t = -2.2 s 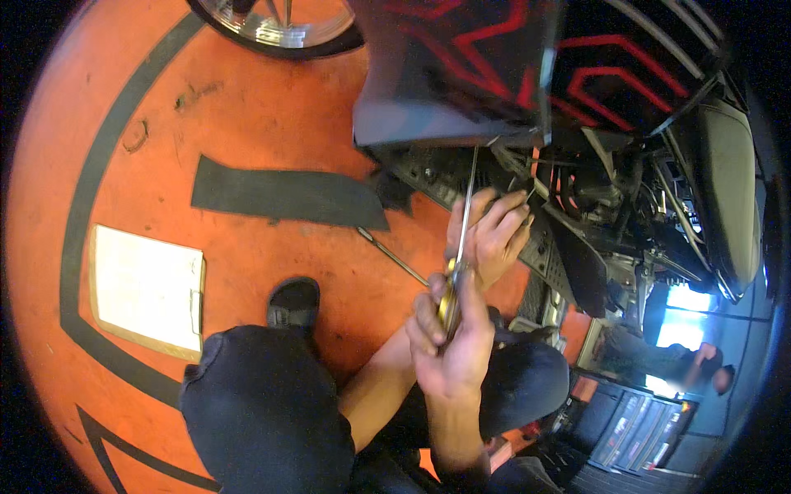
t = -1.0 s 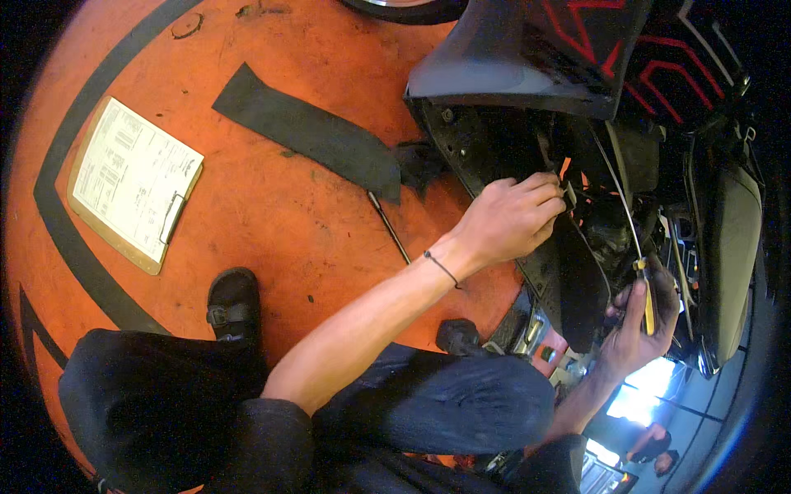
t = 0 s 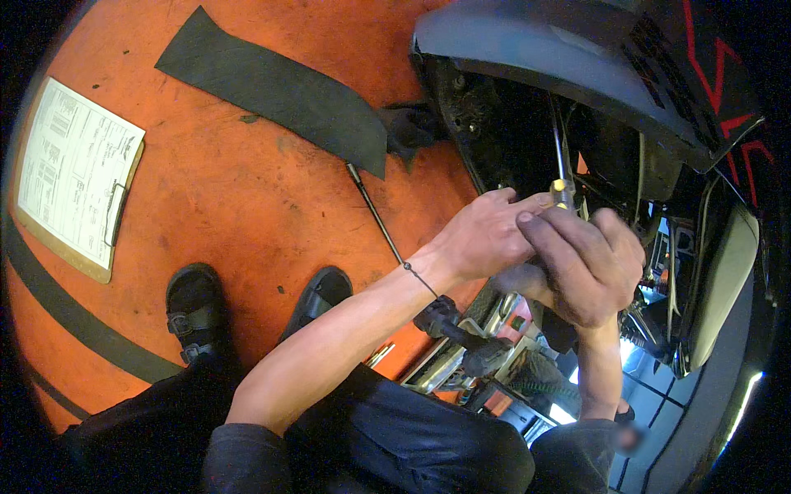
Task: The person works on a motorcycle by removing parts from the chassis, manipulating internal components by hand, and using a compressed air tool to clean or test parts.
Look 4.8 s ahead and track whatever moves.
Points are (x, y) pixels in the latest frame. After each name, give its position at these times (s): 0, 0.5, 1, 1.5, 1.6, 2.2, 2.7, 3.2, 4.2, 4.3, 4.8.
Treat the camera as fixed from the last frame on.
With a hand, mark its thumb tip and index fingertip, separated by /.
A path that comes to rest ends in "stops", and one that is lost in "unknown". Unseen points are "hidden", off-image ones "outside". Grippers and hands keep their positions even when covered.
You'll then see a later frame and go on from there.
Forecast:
yellow-and-black-handled screwdriver: (562, 185) (609, 210) hidden hidden hidden hidden hidden hidden hidden hidden hidden
left hand: (538, 256)/(542, 246) (542, 243)/(558, 231) (536, 257)/(541, 248) (540, 246)/(541, 240) (537, 246)/(538, 240) (538, 245)/(548, 234) (541, 246)/(554, 236) (539, 249)/(552, 238) (538, 256)/(560, 239) stops
right hand: (509, 267)/(536, 225) (578, 292)/(597, 294) (525, 246)/(547, 221) (498, 186)/(543, 188) (500, 192)/(545, 191) (515, 179)/(544, 187) (502, 179)/(534, 182) (507, 176)/(536, 178) (521, 159)/(546, 167) stops

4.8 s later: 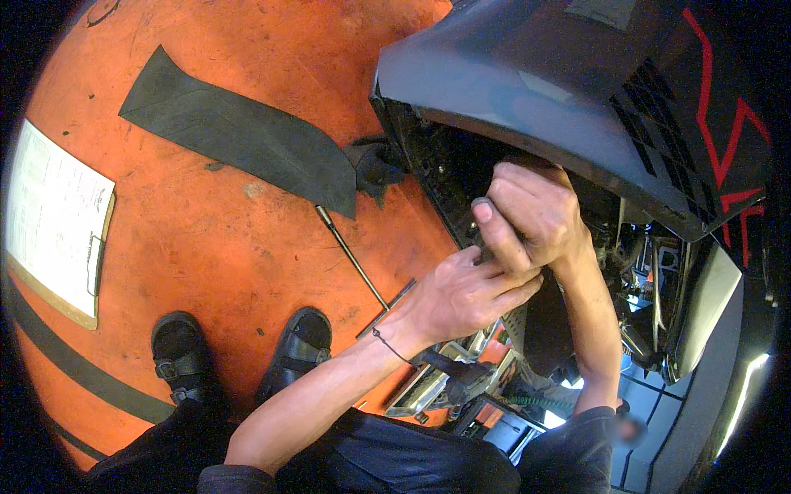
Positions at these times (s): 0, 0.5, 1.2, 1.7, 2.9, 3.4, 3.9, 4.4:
right hand: (487, 209)/(514, 218) (476, 206)/(505, 215) (539, 261)/(551, 257) (495, 229)/(524, 232) (490, 232)/(516, 239) (485, 220)/(514, 229) (474, 221)/(510, 230) (470, 222)/(508, 229)

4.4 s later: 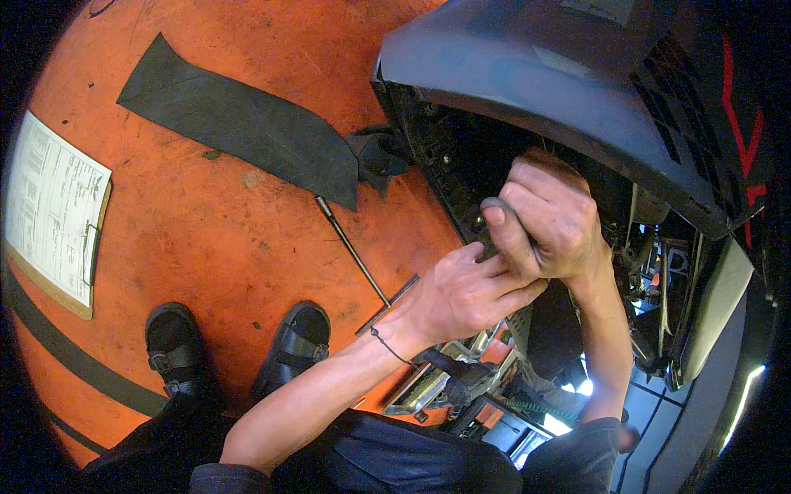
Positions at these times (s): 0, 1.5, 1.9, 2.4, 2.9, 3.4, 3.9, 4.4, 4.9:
left hand: (514, 303)/(537, 286) (519, 304)/(544, 284) (519, 304)/(543, 284) (517, 303)/(542, 283) (509, 305)/(532, 289) (508, 308)/(529, 290) (506, 306)/(523, 293) (520, 302)/(544, 286) (546, 275)/(572, 264)
right hand: (477, 212)/(518, 222) (480, 211)/(520, 221) (481, 211)/(520, 220) (480, 215)/(516, 220) (477, 223)/(511, 229) (481, 219)/(514, 227) (504, 250)/(540, 255) (544, 243)/(572, 241) (518, 405)/(522, 404)

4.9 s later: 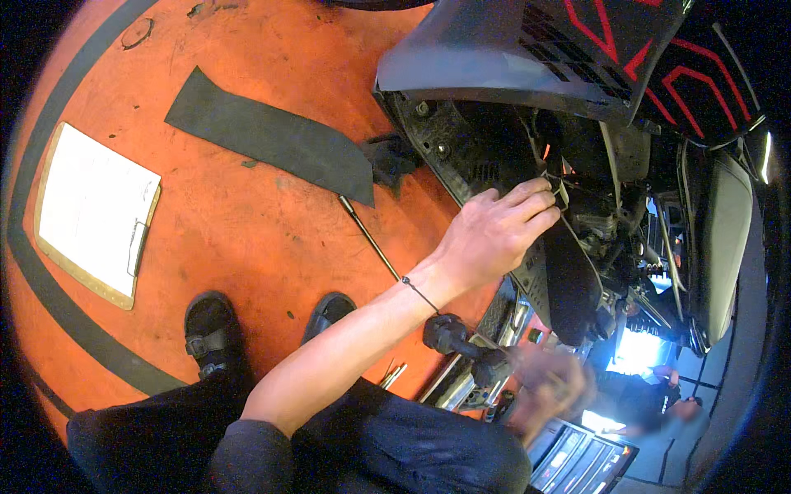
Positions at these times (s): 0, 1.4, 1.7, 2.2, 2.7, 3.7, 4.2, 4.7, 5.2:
left hand: (532, 225)/(552, 210) (534, 236)/(540, 220) (531, 236)/(535, 218) (534, 234)/(537, 215) (540, 232)/(545, 217) (544, 237)/(549, 220) (534, 235)/(539, 220) (544, 237)/(548, 221) (564, 244)/(568, 228)
right hand: (528, 350)/(533, 351) (526, 124)/(542, 109) (523, 125)/(538, 111) (526, 114)/(525, 111) (531, 113)/(527, 112) (532, 102)/(529, 111) (527, 110)/(530, 110) (533, 123)/(534, 117) (554, 129)/(550, 121)

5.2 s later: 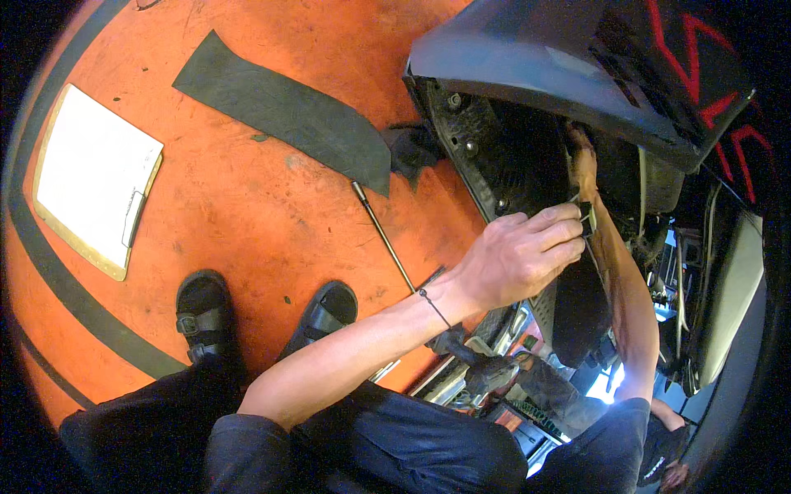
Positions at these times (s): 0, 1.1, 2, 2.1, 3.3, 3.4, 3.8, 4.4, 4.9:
yellow-and-black-handled screwdriver: hidden (385, 299) hidden hidden hidden hidden hidden (577, 385) (606, 261)
left hand: (572, 261)/(579, 246) (562, 252)/(565, 235) (546, 248)/(560, 230) (548, 249)/(563, 232) (549, 236)/(571, 225) (553, 244)/(575, 233) (589, 240)/(583, 223) (609, 200)/(612, 186) (596, 213)/(609, 185)
right hand: (570, 135)/(567, 126) (546, 106)/(537, 112) (555, 131)/(559, 122) (557, 131)/(561, 122) (466, 304)/(462, 309) (411, 305)/(410, 312) (380, 303)/(387, 304) (558, 387)/(560, 375) (615, 268)/(618, 253)

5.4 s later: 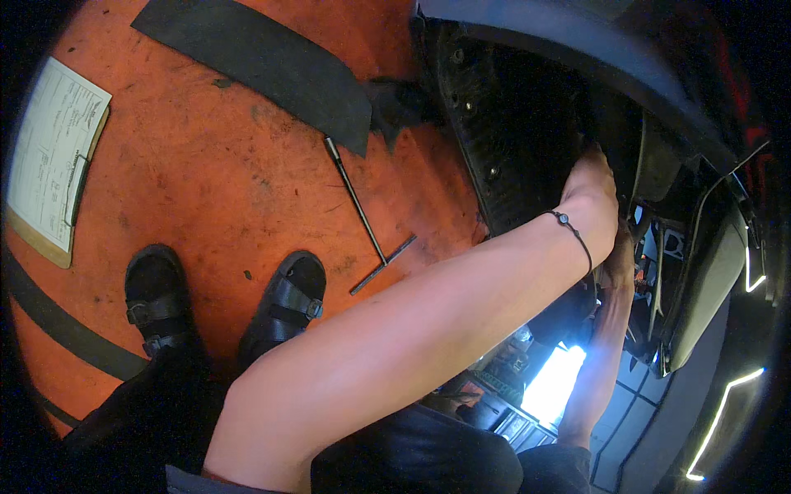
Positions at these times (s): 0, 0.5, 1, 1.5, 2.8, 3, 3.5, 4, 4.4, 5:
left hand: (598, 219)/(598, 195) (594, 232)/(596, 210) (593, 238)/(596, 213) (594, 240)/(603, 209) unknown
right hand: (606, 211)/(590, 200) (584, 217)/(593, 195) (592, 208)/(596, 195) (588, 206)/(593, 187) (587, 224)/(595, 201) (595, 234)/(605, 211) (594, 223)/(605, 199) (592, 210)/(601, 186) (596, 184)/(593, 161) (592, 209)/(598, 190)

